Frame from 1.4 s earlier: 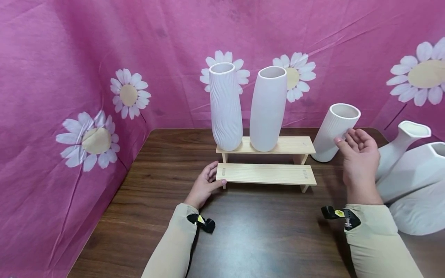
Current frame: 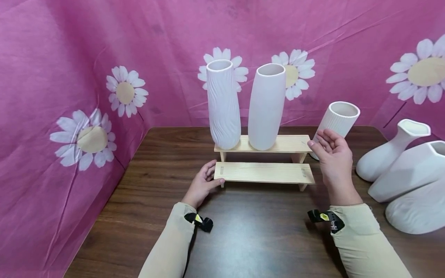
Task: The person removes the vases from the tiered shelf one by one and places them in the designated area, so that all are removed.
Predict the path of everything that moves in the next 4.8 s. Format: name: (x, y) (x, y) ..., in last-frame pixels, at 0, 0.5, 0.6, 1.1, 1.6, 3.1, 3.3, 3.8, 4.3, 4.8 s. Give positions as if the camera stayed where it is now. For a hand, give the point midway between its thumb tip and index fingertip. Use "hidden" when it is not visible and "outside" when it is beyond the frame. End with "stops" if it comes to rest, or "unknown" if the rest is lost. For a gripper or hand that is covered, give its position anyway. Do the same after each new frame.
right hand: (324, 135) (324, 135) (324, 135) (322, 134) (314, 125) (292, 116) (291, 117) (285, 119) (275, 122) (270, 122)

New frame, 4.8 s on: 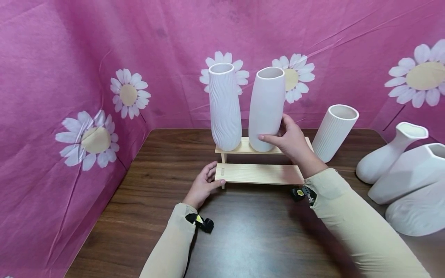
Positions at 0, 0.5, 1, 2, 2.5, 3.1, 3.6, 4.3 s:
smooth white tall vase: (266, 110) (267, 110) (267, 110) (282, 113) (298, 115) (315, 120) (328, 124) (341, 131)
right hand: (270, 124) (268, 123) (268, 124) (281, 128) (294, 129) (306, 135) (316, 138) (328, 143)

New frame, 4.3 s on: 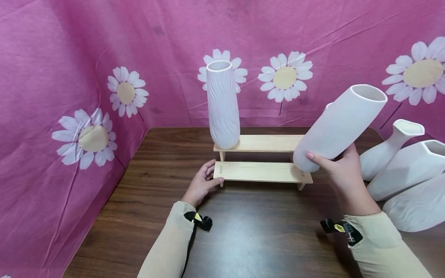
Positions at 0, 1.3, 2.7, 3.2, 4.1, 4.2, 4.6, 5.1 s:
smooth white tall vase: (339, 129) (356, 143) (350, 149) stops
right hand: (325, 141) (344, 155) (343, 160) (346, 159) (343, 159) (343, 160) (342, 161) (347, 164)

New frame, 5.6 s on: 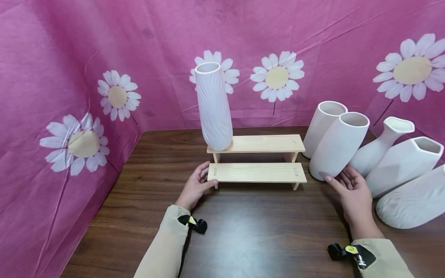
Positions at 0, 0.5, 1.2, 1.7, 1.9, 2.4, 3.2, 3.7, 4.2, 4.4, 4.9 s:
right hand: (346, 171) (343, 174) (313, 159) (293, 151) (285, 148) (266, 143) (245, 135) (233, 132) (223, 127) (223, 127) (227, 131)

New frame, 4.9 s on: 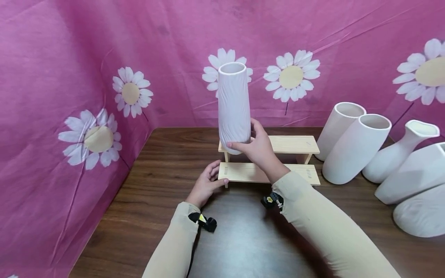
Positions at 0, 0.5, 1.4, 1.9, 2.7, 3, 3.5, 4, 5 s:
white wavy-textured tall vase: (234, 109) (241, 118) (266, 139) (293, 148) (330, 157) (338, 162) (355, 169) (368, 176) (376, 176)
right hand: (240, 130) (247, 141) (269, 164) (292, 173) (321, 182) (330, 186) (346, 191) (359, 197) (369, 195)

